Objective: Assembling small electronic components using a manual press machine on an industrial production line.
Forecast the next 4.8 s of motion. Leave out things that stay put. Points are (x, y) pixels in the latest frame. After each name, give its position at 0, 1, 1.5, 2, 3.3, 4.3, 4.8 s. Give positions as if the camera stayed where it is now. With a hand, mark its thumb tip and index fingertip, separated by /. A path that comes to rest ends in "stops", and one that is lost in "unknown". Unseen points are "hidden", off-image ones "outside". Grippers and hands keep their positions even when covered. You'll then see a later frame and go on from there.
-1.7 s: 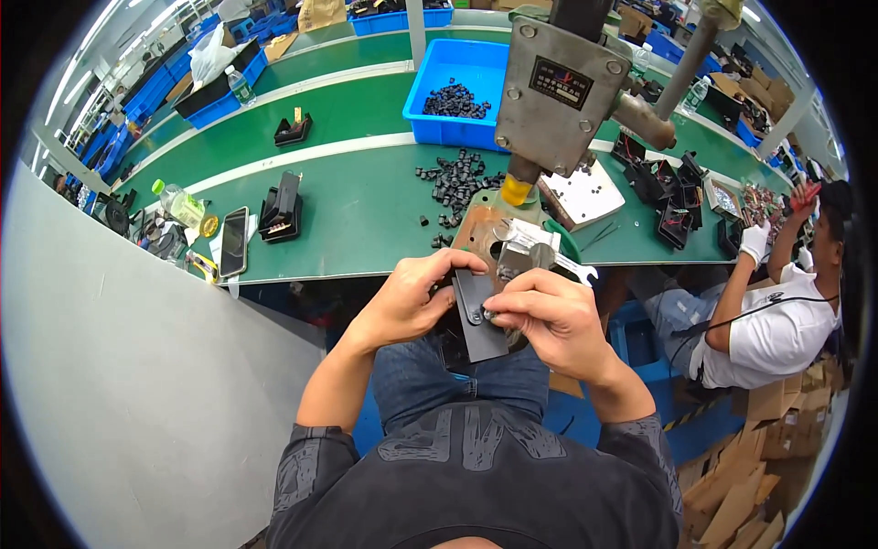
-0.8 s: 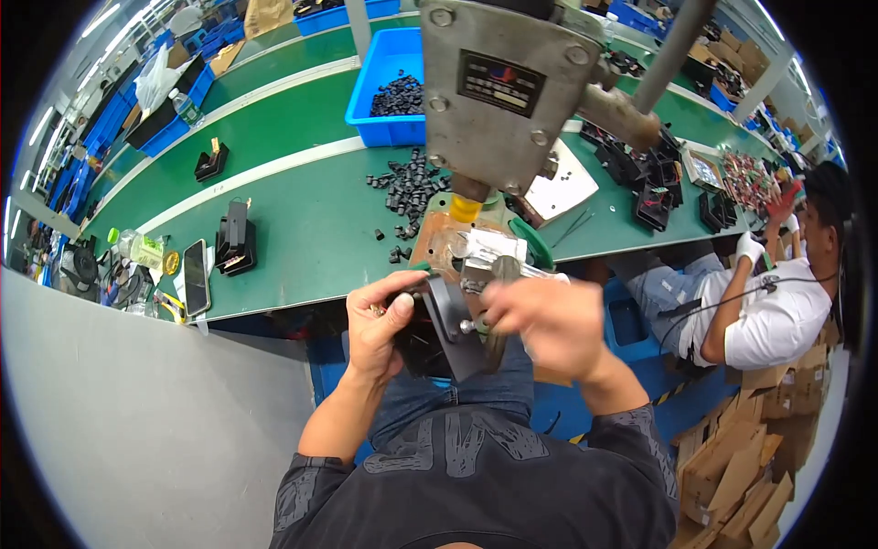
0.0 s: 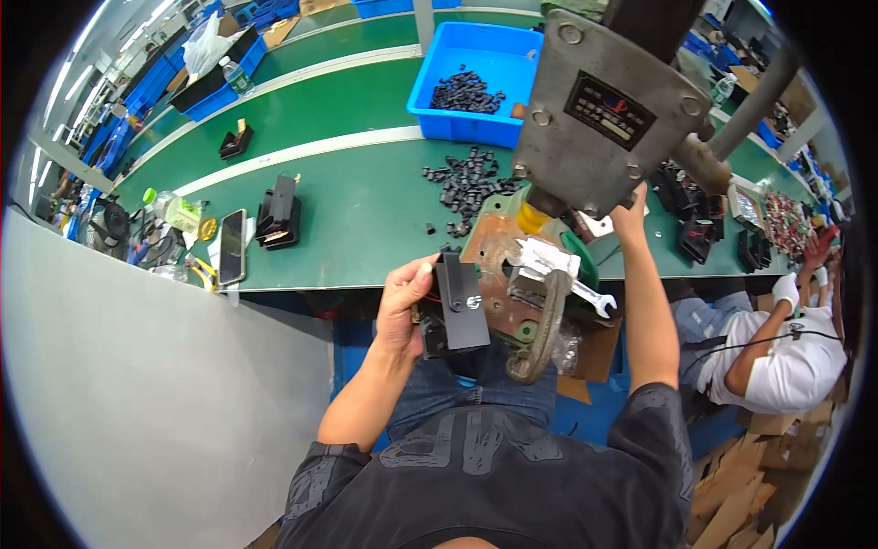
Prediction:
black plastic housing with wires: (456, 307) (484, 418) (482, 397) (438, 385) (485, 284) (483, 278) (497, 272)
metal press lever with taped handle: (757, 96) (757, 96) (757, 96) (757, 96) (757, 96) (664, 280) (795, 149)
small black knob cap: hidden (564, 339) (545, 317) (447, 261) hidden hidden hidden
left hand: (424, 272)/(443, 256) (504, 316)/(508, 289) (490, 309)/(485, 279) (432, 315)/(430, 274) (505, 284)/(493, 237) (519, 291)/(503, 241) (514, 286)/(502, 236)
right hand: (597, 172)/(593, 170) (574, 334)/(570, 327) (547, 333)/(546, 316) (463, 376)/(460, 345) (788, 285)/(801, 206) (564, 387)/(559, 430) unknown

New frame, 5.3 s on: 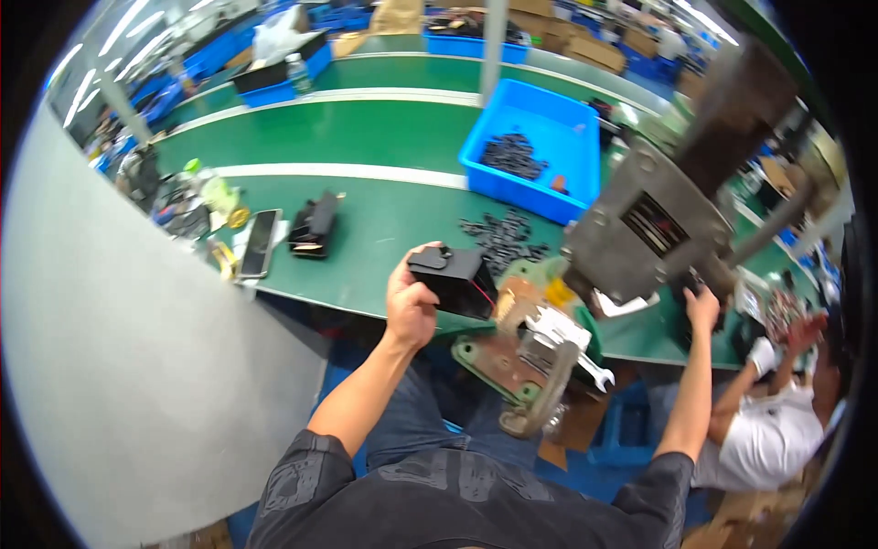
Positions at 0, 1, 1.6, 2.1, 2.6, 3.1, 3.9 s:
black plastic housing with wires: (454, 281) (416, 151) stops
black plastic housing with wires: (689, 291) (537, 353) (504, 382) (487, 366) (455, 336) (502, 363) (518, 381)
small black knob cap: hidden hidden hidden hidden hidden (594, 351) (568, 382)
small green circuit board: hidden (498, 351) (475, 370) (461, 358) (432, 337) (470, 354) (491, 369)
left hand: (419, 303)/(417, 246) (500, 322)/(522, 306) (478, 342)/(501, 334) (454, 326)/(475, 311) (432, 304)/(452, 295) (477, 322)/(496, 312) (506, 340)/(519, 331)
right hand: (676, 277)/(688, 274) (542, 431)/(546, 427) (536, 387)/(535, 380) (578, 328)/(576, 317) (593, 243)/(596, 239) (605, 345)/(598, 337) (574, 384)/(578, 374)

